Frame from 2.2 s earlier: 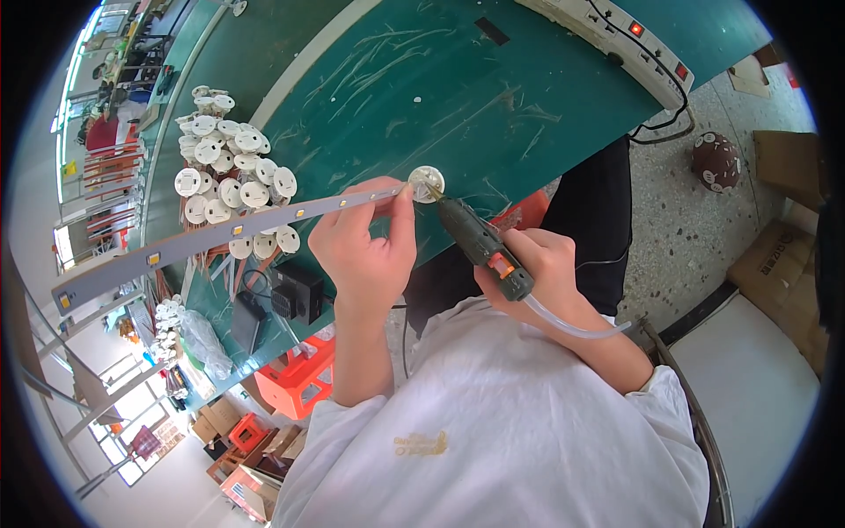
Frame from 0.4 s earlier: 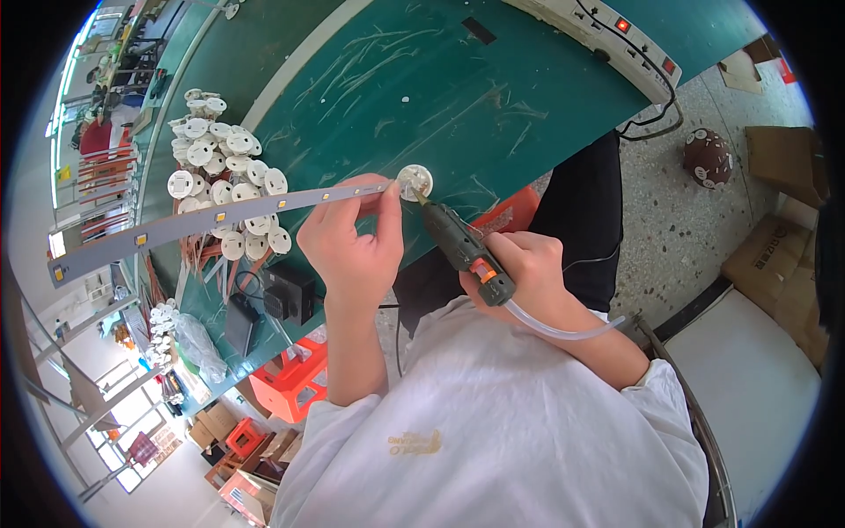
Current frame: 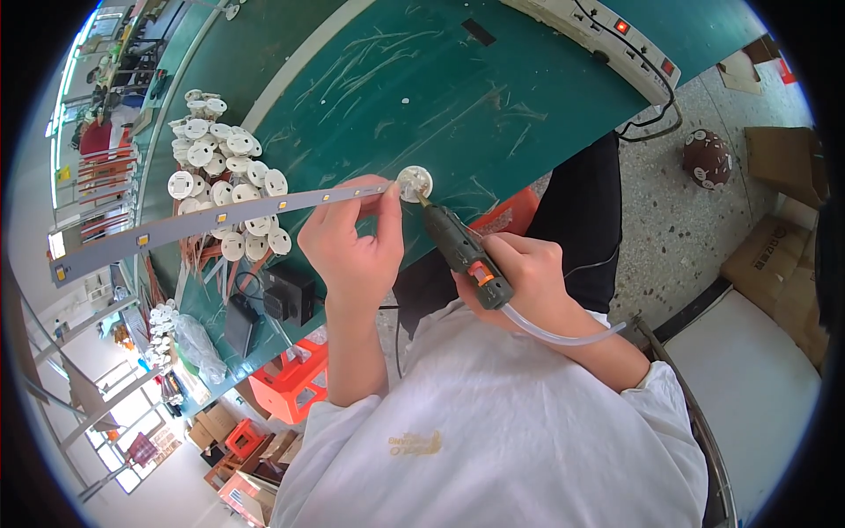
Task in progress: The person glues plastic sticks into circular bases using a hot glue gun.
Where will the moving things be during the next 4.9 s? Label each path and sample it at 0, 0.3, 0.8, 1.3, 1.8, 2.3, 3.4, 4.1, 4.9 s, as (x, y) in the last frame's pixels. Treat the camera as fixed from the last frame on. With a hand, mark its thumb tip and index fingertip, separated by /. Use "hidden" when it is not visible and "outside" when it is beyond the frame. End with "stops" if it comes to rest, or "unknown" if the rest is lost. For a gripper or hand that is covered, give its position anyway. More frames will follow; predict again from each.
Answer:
dark green hot glue gun: (463, 253) (488, 224) (534, 144) (532, 106) (540, 104) (538, 105) (490, 83) (479, 90) (449, 110)
LED strip with round white base: (245, 230) (260, 241) (152, 181) (162, 30) (184, 20) (186, 18) (173, 22) stops
right hand: (472, 273)/(486, 264) (468, 267)/(481, 251) (523, 204)/(499, 153) (519, 171)/(522, 108) (530, 164)/(530, 119) (528, 151)/(521, 126) (482, 114)/(480, 107) (475, 139)/(474, 114) (448, 153)/(460, 128)

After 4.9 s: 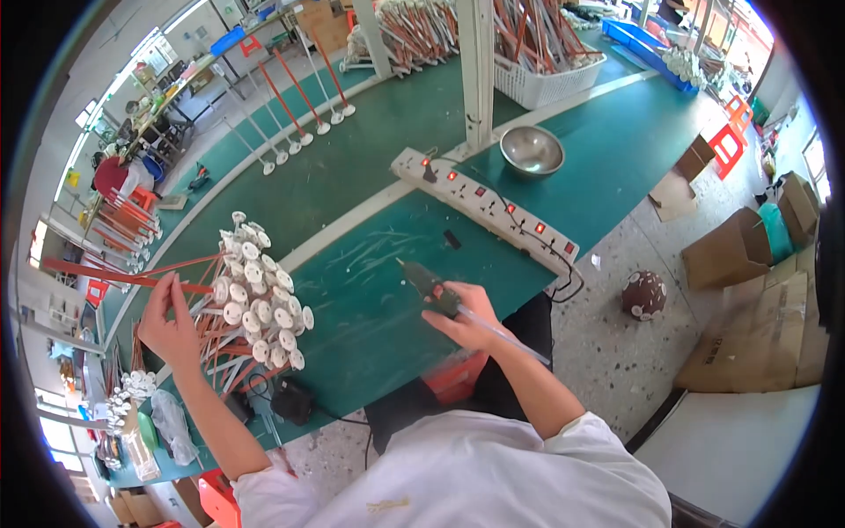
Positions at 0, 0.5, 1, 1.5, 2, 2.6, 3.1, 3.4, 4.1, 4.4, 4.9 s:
dark green hot glue gun: (432, 289) (446, 290) (436, 389) (436, 383) (435, 382) (438, 380) (436, 384) (437, 384) (448, 372) (440, 379) (435, 384)
LED strip with round white base: (139, 280) (278, 306) (299, 351) (291, 336) (290, 338) (290, 337) (289, 338) (297, 336) (294, 337) (297, 339) (298, 356)
left hand: (175, 281)/(170, 271) (349, 309)/(344, 301) (379, 335)/(375, 331) (386, 334)/(382, 330) (383, 334)/(378, 329) (383, 334)/(380, 330) (383, 334)/(378, 331) (378, 338)/(377, 330) (381, 347)/(379, 339) (378, 335)/(375, 326) (380, 340)/(378, 336)
right hand: (429, 316)/(437, 301) (438, 313)/(442, 305) (445, 403)/(447, 393) (441, 396)/(446, 389) (440, 395)/(448, 390) (442, 393)/(447, 387) (441, 397)/(444, 389) (441, 397)/(443, 388) (443, 391)/(458, 387) (438, 392)/(440, 383) (436, 396)/(441, 391)

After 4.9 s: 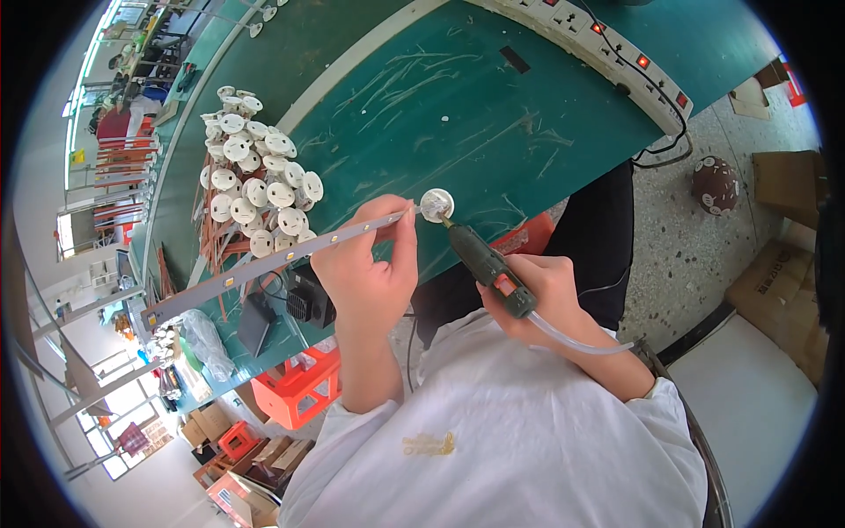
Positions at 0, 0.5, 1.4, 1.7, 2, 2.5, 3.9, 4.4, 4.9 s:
dark green hot glue gun: (490, 269) (485, 267) (487, 266) (487, 266) (489, 267) (486, 268) (518, 243) (537, 249) (526, 246)
LED strip with round white base: (288, 256) (281, 252) (280, 252) (280, 252) (279, 250) (279, 250) (301, 129) (316, 111) (288, 250)
left hand: (408, 212)/(403, 207) (406, 213)/(402, 210) (407, 214)/(400, 211) (405, 213)/(401, 210) (405, 212)/(400, 207) (405, 211)/(401, 209) (384, 167)/(356, 126) (392, 166)/(354, 117) (403, 212)/(396, 199)
right hand: (490, 286)/(498, 280) (487, 283)/(497, 278) (485, 280)/(499, 279) (485, 280)/(497, 279) (486, 280)/(497, 279) (483, 281)/(494, 278) (506, 286)/(517, 276) (524, 288)/(539, 287) (508, 284)/(524, 284)

